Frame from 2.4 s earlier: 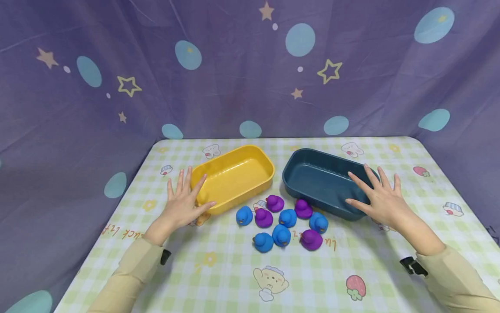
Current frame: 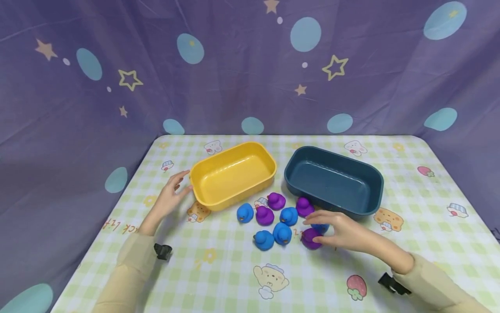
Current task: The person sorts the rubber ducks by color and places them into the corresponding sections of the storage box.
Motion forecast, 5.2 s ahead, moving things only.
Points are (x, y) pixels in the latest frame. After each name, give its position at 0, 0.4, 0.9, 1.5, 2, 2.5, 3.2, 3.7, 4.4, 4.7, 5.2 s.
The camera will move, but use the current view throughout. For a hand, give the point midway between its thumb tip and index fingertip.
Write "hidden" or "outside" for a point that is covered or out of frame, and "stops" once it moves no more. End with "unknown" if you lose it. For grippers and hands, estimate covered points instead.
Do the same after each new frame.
purple rubber duck: (312, 238) (311, 239) (312, 239) (311, 238) (303, 215) (293, 192) (268, 166) (258, 163) (254, 165) stops
right hand: (303, 233) (301, 237) (302, 238) (302, 236) (293, 213) (282, 190) (259, 163) (249, 161) (244, 163) stops

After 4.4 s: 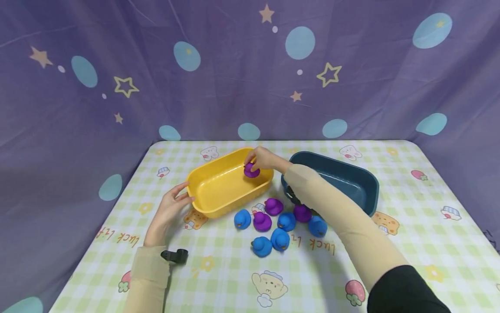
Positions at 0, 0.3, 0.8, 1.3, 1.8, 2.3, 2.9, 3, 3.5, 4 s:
right hand: (241, 168) (241, 168) (241, 168) (242, 167) (242, 165) (245, 168) (257, 176) (259, 179) (271, 196) (285, 208)

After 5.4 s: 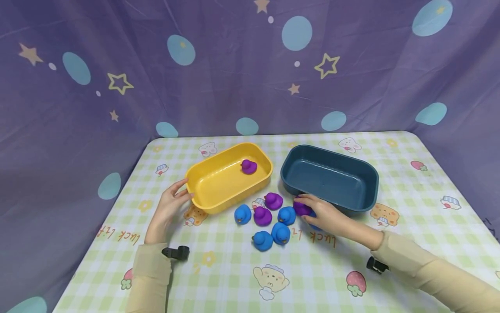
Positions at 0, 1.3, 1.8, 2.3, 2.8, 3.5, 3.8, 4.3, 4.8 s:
purple rubber duck: (302, 208) (301, 210) (300, 207) (293, 198) (286, 191) (269, 175) (263, 170) (256, 166) (256, 171)
right hand: (292, 208) (291, 210) (291, 207) (286, 198) (278, 189) (262, 172) (255, 166) (248, 163) (247, 167)

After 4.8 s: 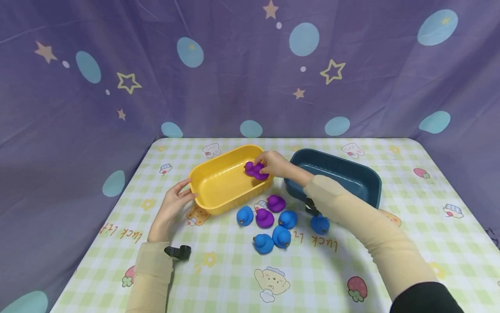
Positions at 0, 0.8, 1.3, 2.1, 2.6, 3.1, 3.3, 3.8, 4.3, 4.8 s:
right hand: (251, 169) (251, 173) (250, 176) (249, 173) (249, 172) (252, 175) (255, 178) (260, 188) (263, 195) (263, 199)

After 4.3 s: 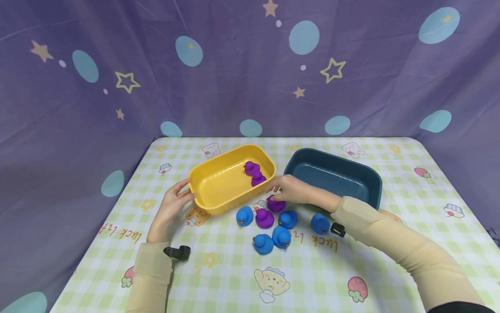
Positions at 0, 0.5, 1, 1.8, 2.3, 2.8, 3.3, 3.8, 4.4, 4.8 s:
purple rubber duck: (276, 203) (276, 203) (275, 203) (275, 204) (274, 201) (274, 198) (273, 197) (267, 190) (260, 180) (254, 172)
right hand: (262, 196) (263, 199) (263, 200) (264, 202) (263, 199) (263, 197) (262, 195) (256, 189) (249, 177) (244, 171)

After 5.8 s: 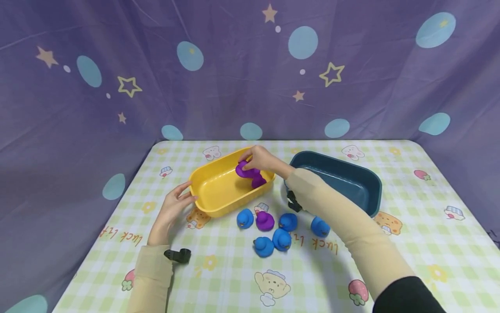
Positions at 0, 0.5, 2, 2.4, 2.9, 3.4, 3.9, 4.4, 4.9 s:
purple rubber duck: (244, 170) (242, 174) (240, 178) stops
right hand: (235, 166) (233, 170) (232, 176) (231, 177) (230, 174) (231, 175) (235, 177) (240, 188) (245, 200)

